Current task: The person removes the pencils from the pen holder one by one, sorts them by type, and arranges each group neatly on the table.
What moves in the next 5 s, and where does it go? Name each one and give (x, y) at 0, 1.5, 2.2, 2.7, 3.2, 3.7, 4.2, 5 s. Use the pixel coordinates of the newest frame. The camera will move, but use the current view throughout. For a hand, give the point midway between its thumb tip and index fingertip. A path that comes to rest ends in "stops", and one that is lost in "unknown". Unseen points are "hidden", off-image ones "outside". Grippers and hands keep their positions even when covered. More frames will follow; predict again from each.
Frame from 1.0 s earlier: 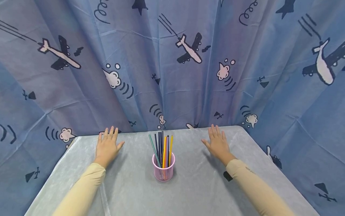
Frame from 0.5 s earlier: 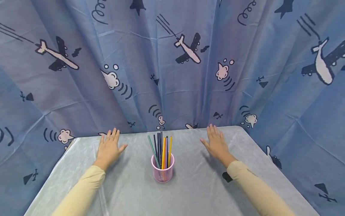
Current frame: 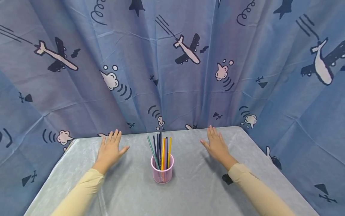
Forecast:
right hand: (210, 134) (200, 143) (194, 147) (190, 148) (189, 149) (186, 151) (183, 152) (179, 152)

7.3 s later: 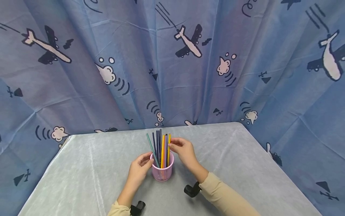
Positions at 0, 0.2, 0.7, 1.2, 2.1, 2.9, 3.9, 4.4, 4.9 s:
yellow pencil with blue eraser: (169, 154) (169, 154) (171, 148) (175, 140) (188, 139) (186, 151) (183, 161) (182, 164) (182, 166)
right hand: (175, 142) (175, 141) (178, 136) (183, 129) (196, 126) (192, 137) (188, 147) (185, 149) (186, 152)

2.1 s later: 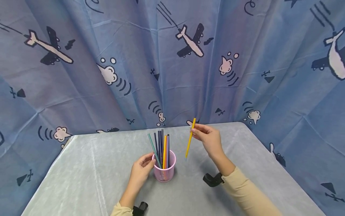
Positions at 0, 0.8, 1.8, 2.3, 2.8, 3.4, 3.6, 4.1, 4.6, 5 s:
yellow pencil with blue eraser: (190, 139) (188, 152) (185, 162) (184, 164) (184, 167) (183, 168) stops
right hand: (198, 127) (194, 137) (190, 147) (187, 150) (188, 152) (187, 155) (187, 155) (187, 156) (187, 150) (186, 146)

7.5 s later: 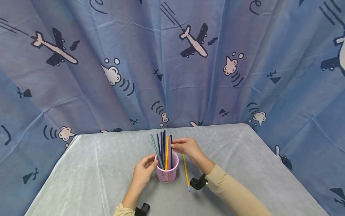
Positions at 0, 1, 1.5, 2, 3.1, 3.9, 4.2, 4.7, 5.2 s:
black pencil with metal end: (171, 155) (171, 155) (173, 151) (175, 147) (176, 143) (181, 141) (185, 141) (188, 146) (190, 151)
right hand: (177, 143) (177, 142) (179, 139) (181, 134) (183, 131) (190, 127) (193, 127) (196, 132) (196, 137)

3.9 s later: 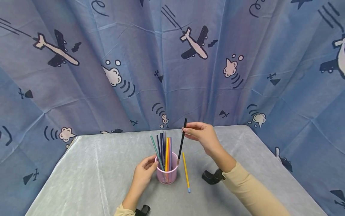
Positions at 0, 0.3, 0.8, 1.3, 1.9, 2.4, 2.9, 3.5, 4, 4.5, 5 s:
black pencil with metal end: (182, 142) (185, 142) (188, 147) (190, 153) (192, 158) (193, 161) (194, 166) (193, 168) (192, 170) stops
right hand: (190, 128) (193, 128) (196, 133) (196, 138) (198, 142) (198, 145) (198, 150) (196, 152) (195, 154) stops

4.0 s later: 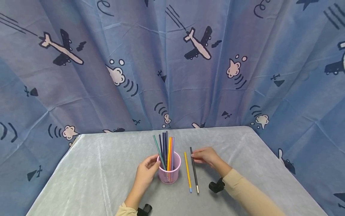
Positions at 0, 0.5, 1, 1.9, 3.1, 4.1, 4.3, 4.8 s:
right hand: (197, 154) (197, 156) (197, 156) (196, 157) (196, 150) (189, 146) stops

